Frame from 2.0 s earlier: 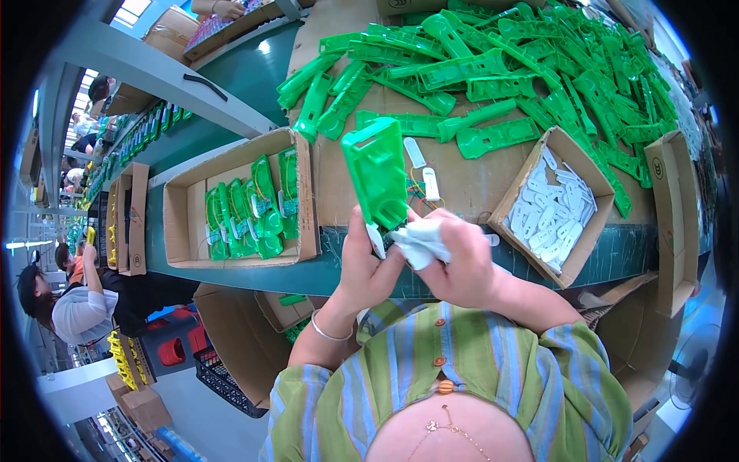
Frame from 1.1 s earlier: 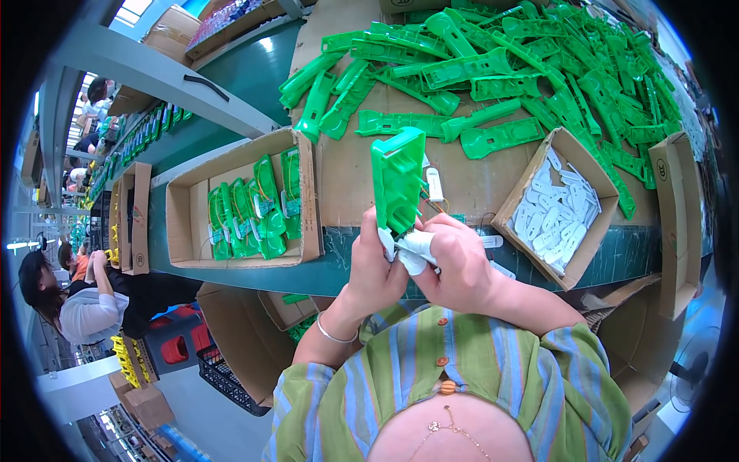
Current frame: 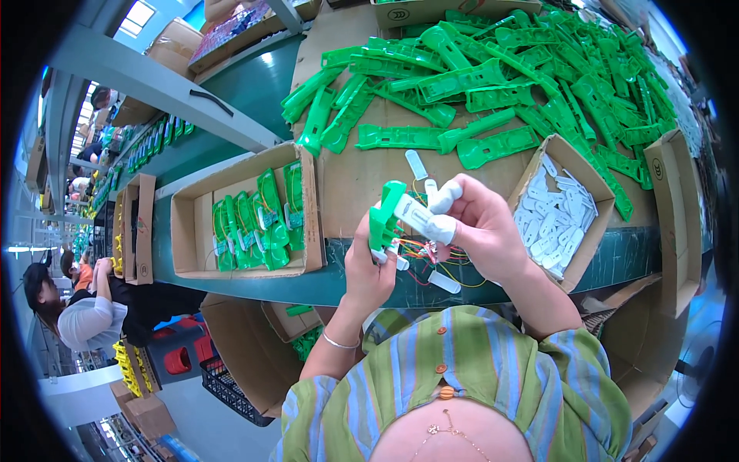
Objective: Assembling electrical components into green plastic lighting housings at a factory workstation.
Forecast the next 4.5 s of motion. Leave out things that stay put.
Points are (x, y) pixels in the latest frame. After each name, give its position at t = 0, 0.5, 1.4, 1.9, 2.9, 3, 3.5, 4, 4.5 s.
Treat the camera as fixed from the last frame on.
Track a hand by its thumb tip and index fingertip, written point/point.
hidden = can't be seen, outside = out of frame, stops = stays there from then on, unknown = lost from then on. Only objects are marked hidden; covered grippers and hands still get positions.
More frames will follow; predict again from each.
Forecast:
green plastic housing: (386, 217) (412, 242) (256, 211) (272, 210) stops
green plastic housing: (401, 137) (401, 137) (393, 133) (420, 198) (374, 209) (392, 215) (392, 226) (397, 226) (384, 226)
wired circuit board with white strips: (416, 231) (415, 232) (259, 214) (270, 214) stops
white plastic cover: hidden hidden hidden hidden (543, 209) (491, 234) (430, 256) (428, 262) (400, 261)
left hand: (392, 247)/(376, 208) (416, 289)/(413, 237) (276, 237)/(249, 215) (383, 222)/(379, 187) (386, 244)/(391, 214) (406, 248)/(406, 219) (416, 262)/(406, 230) (419, 262)/(405, 231) (401, 250)/(387, 220)
right hand: (434, 221)/(435, 203) (429, 192)/(418, 165) (415, 149)/(401, 126) (491, 189)/(482, 163) (544, 232)/(536, 221) (504, 249)/(495, 233) (441, 268)/(444, 248) (432, 270)/(431, 248) (430, 252)/(424, 221)

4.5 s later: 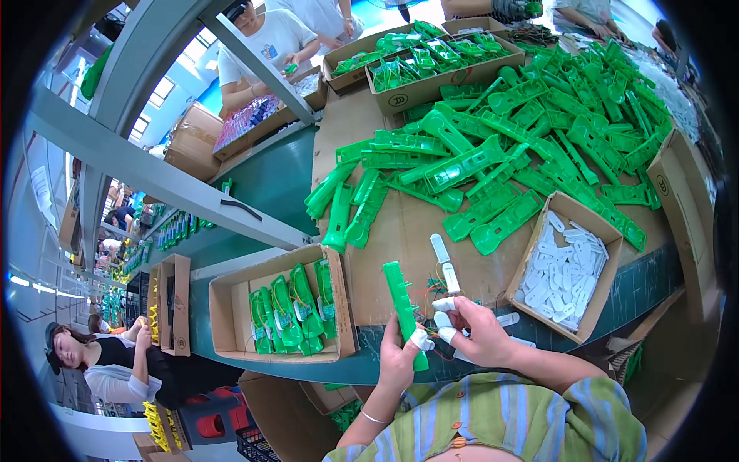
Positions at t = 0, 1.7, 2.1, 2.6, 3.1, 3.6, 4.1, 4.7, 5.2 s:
green plastic housing: (404, 314) (361, 299) (385, 296) (369, 293) (380, 279) (347, 275) (358, 266) (392, 260) (390, 262)
wired circuit board with white strips: (443, 278) (443, 278) (443, 278) (470, 282) (445, 288) (433, 249) (448, 266) (412, 305) (407, 299)
white plastic cover: (423, 342) (370, 316) (394, 307) (382, 317) (398, 309) (364, 303) (353, 295) (384, 294) (383, 292)
left hand: (422, 332)/(409, 306) (376, 329)/(377, 298) (393, 318)/(389, 293) (389, 320)/(386, 286) (411, 323)/(397, 271) (369, 306)/(362, 264) (354, 298)/(377, 273) (376, 300)/(391, 276) (379, 299)/(394, 275)
right hand: (448, 331)/(440, 305) (483, 276)/(476, 266) (473, 280)/(462, 273) (492, 284)/(480, 271) (451, 286)/(446, 272) (471, 241)/(473, 232) (459, 255)/(463, 237) (419, 290)/(416, 280) (419, 295)/(411, 285)

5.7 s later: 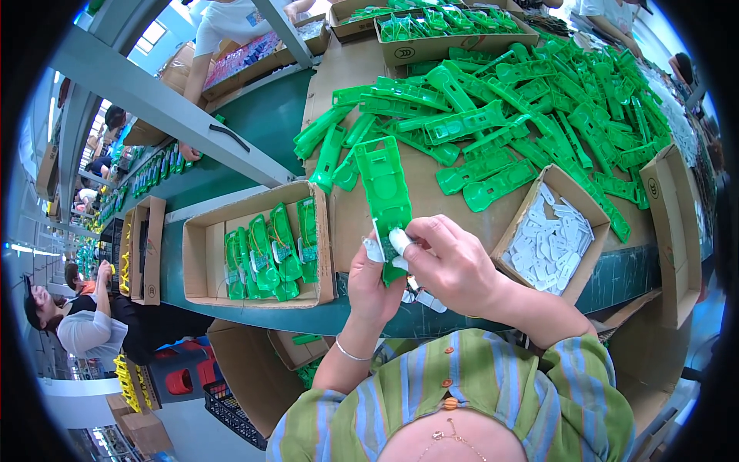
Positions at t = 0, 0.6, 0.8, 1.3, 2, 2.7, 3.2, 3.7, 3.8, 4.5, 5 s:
green plastic housing: (387, 206) (396, 206) (378, 203) (366, 203) (418, 215) (353, 194) (343, 200) (365, 203) (364, 204) (396, 208) (399, 212)
wired circuit board with white strips: (395, 248) (404, 253) (392, 251) (394, 257) (431, 277) (382, 221) (379, 220) (411, 225) (417, 233) (399, 248) (399, 253)
white plastic cover: (376, 240) (390, 242) (375, 247) (376, 252) (361, 232) (346, 211) (334, 217) (358, 211) (356, 212) (383, 241) (387, 244)
small wired board with white strip: (405, 237) (405, 237) (405, 237) (405, 237) (405, 237) (405, 237) (405, 237) (405, 237) (436, 260) (475, 214) (475, 214)
left hand: (371, 247)/(388, 220) (385, 245)/(399, 222) (379, 248)/(388, 224) (378, 255)/(371, 221) (421, 257)/(387, 218) (337, 216)/(356, 197) (328, 223)/(353, 200) (351, 214)/(368, 204) (350, 216)/(368, 206) (375, 244)/(396, 222) (377, 253)/(402, 234)
right hand: (416, 258)/(411, 244) (430, 272)/(418, 250) (416, 270)/(410, 253) (407, 264)/(400, 238) (423, 254)/(428, 222) (452, 234)/(449, 200) (420, 237)/(421, 214) (472, 247)/(454, 215) (516, 245)/(491, 218) (425, 258)/(421, 241) (427, 271)/(422, 252)

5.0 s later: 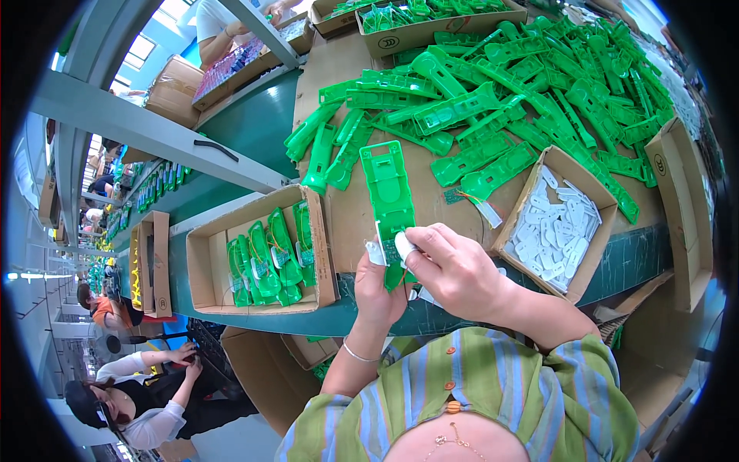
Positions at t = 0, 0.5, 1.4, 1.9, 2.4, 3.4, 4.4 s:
green plastic housing: (390, 210) (401, 214) (413, 222) (387, 226) (418, 229) (350, 198) (419, 227)
wired circuit board with white strips: (394, 252) (412, 259) (428, 283) (409, 286) (421, 276) (392, 247) (442, 218)
white plastic cover: (380, 244) (398, 245) (392, 274) (380, 276) (405, 280) (346, 234) (402, 256)
left hand: (371, 254)/(395, 232) (397, 254)/(402, 229) (409, 281)/(397, 255) (410, 281)/(389, 234) (432, 284)/(404, 227) (374, 239)/(359, 200) (433, 267)/(416, 213)
right hand: (423, 270)/(415, 251) (434, 268)/(419, 249) (435, 272)/(428, 232) (426, 274)/(411, 237) (430, 281)/(409, 221) (435, 274)/(427, 267) (459, 178)/(459, 163)

